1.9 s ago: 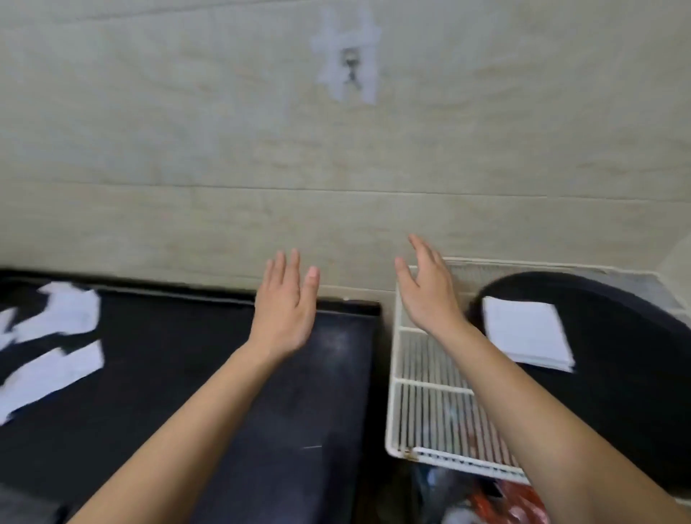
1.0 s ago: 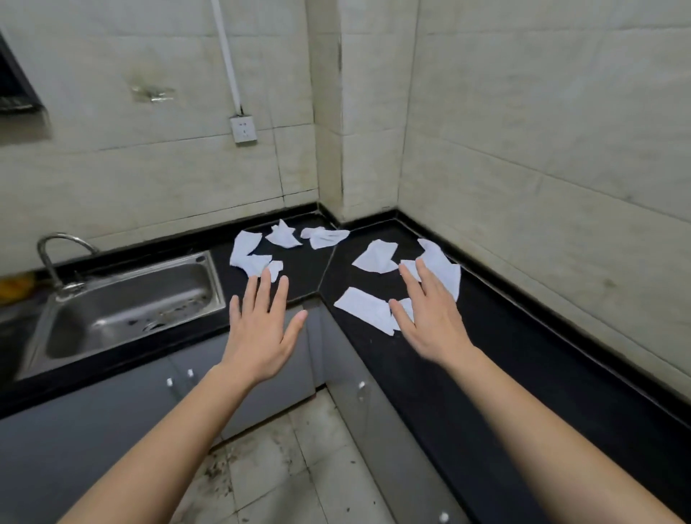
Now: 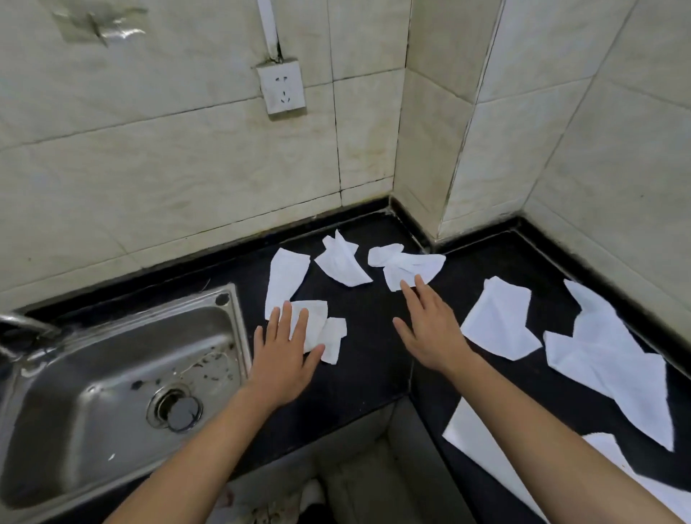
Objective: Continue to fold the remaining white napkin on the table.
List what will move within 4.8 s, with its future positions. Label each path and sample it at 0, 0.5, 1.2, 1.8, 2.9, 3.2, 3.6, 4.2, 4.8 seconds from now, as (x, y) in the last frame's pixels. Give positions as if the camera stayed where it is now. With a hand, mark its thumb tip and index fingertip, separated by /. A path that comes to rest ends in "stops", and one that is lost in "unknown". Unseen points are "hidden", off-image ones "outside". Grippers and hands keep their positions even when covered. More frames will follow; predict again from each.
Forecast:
white cloth napkin: (318, 327) (318, 327) (325, 329) (379, 269) (380, 318) (375, 360) (377, 348) (380, 337) (382, 333)
left hand: (321, 341)/(302, 307) (288, 315)/(281, 295) (298, 311)/(297, 314) (337, 253)/(335, 253) (328, 341)/(333, 337) (313, 410)/(319, 403) (331, 364)/(333, 359) (339, 314)/(337, 312) (347, 319)/(341, 306)
right hand: (397, 317)/(407, 281) (345, 313)/(353, 296) (357, 302)/(354, 299) (434, 261)/(431, 261) (427, 359)/(423, 355) (422, 413)/(419, 410) (425, 376)/(423, 373) (423, 319)/(424, 318) (421, 323)/(426, 310)

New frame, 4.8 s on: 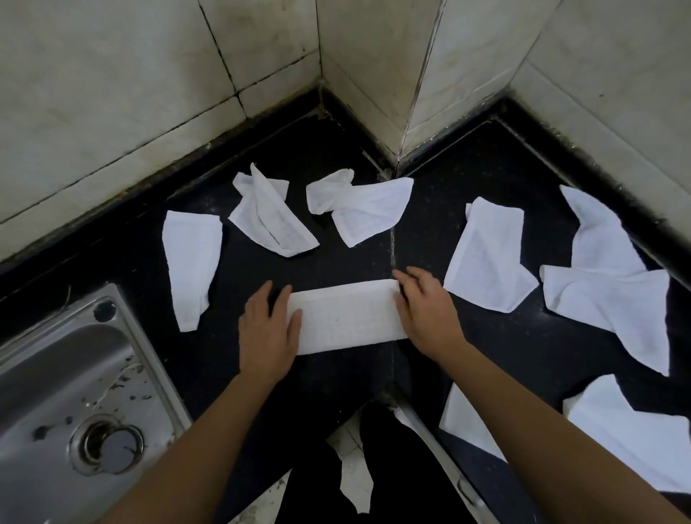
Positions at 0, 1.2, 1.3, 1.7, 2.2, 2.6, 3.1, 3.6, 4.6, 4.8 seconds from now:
white cloth napkin: (348, 316) (352, 316) (351, 316) (326, 323) (307, 314) (308, 326) (312, 325) (311, 324) (335, 357) (398, 400)
left hand: (296, 311)/(284, 289) (354, 346)/(339, 287) (353, 346)/(338, 286) (254, 299)/(270, 306) (235, 300)/(264, 312) (292, 334)/(280, 299) (297, 349)/(287, 300) (293, 348)/(285, 315) (301, 344)/(323, 335) (371, 386)/(392, 360)
right hand: (397, 293)/(399, 270) (392, 313)/(392, 312) (392, 308)/(392, 309) (355, 302)/(358, 298) (281, 329)/(292, 320) (332, 333)/(331, 300) (328, 345)/(334, 289) (331, 309)/(347, 302) (353, 349)/(345, 331) (432, 406)/(418, 389)

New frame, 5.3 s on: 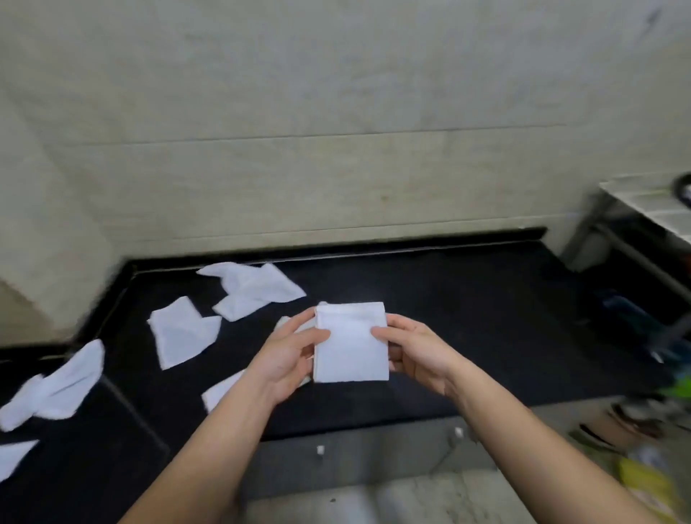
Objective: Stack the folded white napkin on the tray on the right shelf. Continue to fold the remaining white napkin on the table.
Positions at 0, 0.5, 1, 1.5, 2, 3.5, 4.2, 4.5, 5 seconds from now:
white cloth napkin: (351, 341) outside outside outside outside outside hidden hidden hidden
left hand: (330, 339)/(329, 314) (688, 321)/(667, 300) outside outside outside/(683, 177) outside/(671, 140) (579, 290)/(524, 282) (476, 463)/(383, 472) outside
right hand: (373, 334)/(361, 325) outside outside outside outside outside (563, 228)/(542, 188) (453, 327)/(410, 288) (257, 385)/(226, 349)

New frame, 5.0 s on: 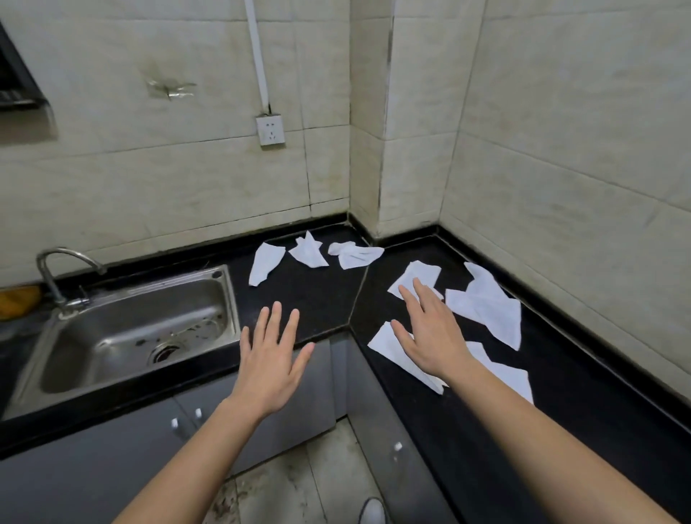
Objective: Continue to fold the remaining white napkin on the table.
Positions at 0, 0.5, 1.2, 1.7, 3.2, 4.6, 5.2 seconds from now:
white cloth napkin: (308, 252) (308, 252) (309, 247) (309, 247) (311, 298) stops
left hand: (308, 344)/(293, 308) (302, 267)/(291, 248) (287, 269)/(295, 259) (286, 277)/(290, 271) (270, 336)/(274, 335) (276, 290)/(275, 291) (296, 301)/(294, 290)
right hand: (395, 320)/(405, 287) (367, 261)/(371, 244) (332, 275)/(327, 261) (332, 258)/(335, 262) (346, 317)/(345, 321) (339, 283)/(340, 282) (313, 301)/(318, 288)

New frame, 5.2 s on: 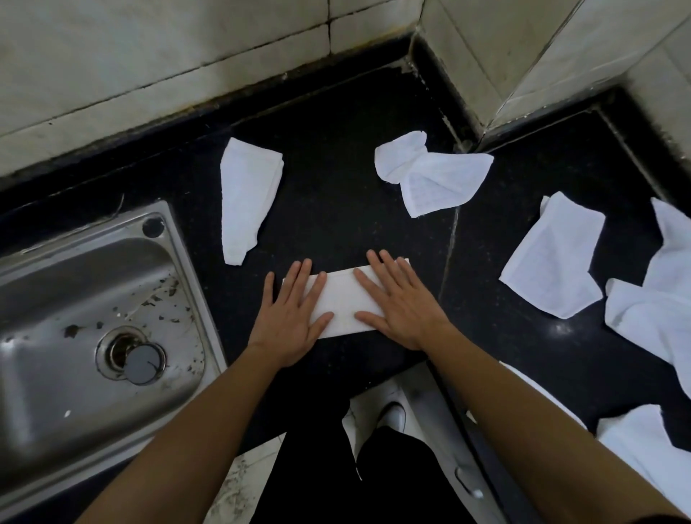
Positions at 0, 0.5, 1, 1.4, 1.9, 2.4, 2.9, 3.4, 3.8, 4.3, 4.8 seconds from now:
white cloth napkin: (344, 301) (360, 296) (357, 296) (342, 301) (316, 291) (320, 304) (320, 307) (320, 306) (319, 305) (329, 289) (492, 329)
left hand: (327, 310)/(318, 272) (353, 322)/(341, 271) (357, 320)/(347, 270) (272, 293)/(281, 291) (266, 295)/(276, 293) (297, 309)/(292, 273) (300, 325)/(293, 284) (302, 331)/(294, 283) (300, 330)/(291, 288) (278, 290)/(254, 267) (483, 311)/(490, 314)
right hand: (361, 310)/(362, 266) (420, 283)/(436, 264) (409, 299)/(412, 304) (396, 288)/(396, 281) (290, 315)/(295, 294) (339, 308)/(342, 272) (330, 329)/(337, 273) (334, 308)/(358, 278) (337, 301)/(335, 298) (336, 288)/(336, 271) (548, 365)/(540, 333)

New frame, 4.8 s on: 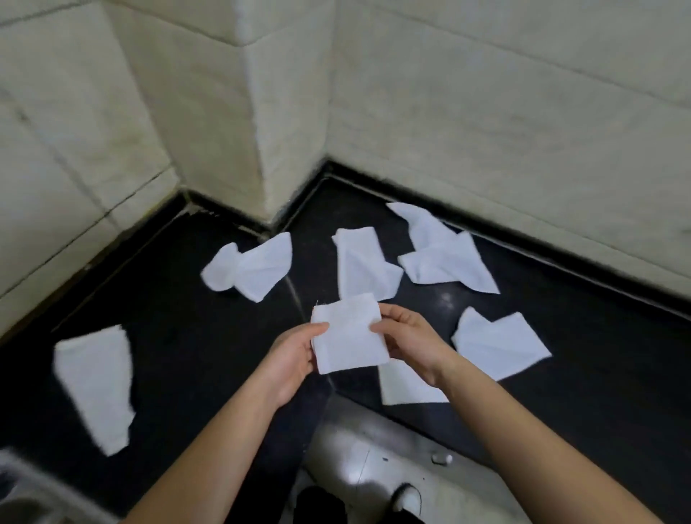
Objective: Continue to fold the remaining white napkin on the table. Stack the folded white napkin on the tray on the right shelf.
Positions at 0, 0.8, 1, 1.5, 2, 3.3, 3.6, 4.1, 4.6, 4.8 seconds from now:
white cloth napkin: (350, 334) outside outside outside outside outside outside hidden hidden hidden
left hand: (326, 327)/(336, 325) outside outside outside outside outside outside outside outside outside
right hand: (375, 329)/(360, 316) outside outside outside outside outside outside outside outside outside

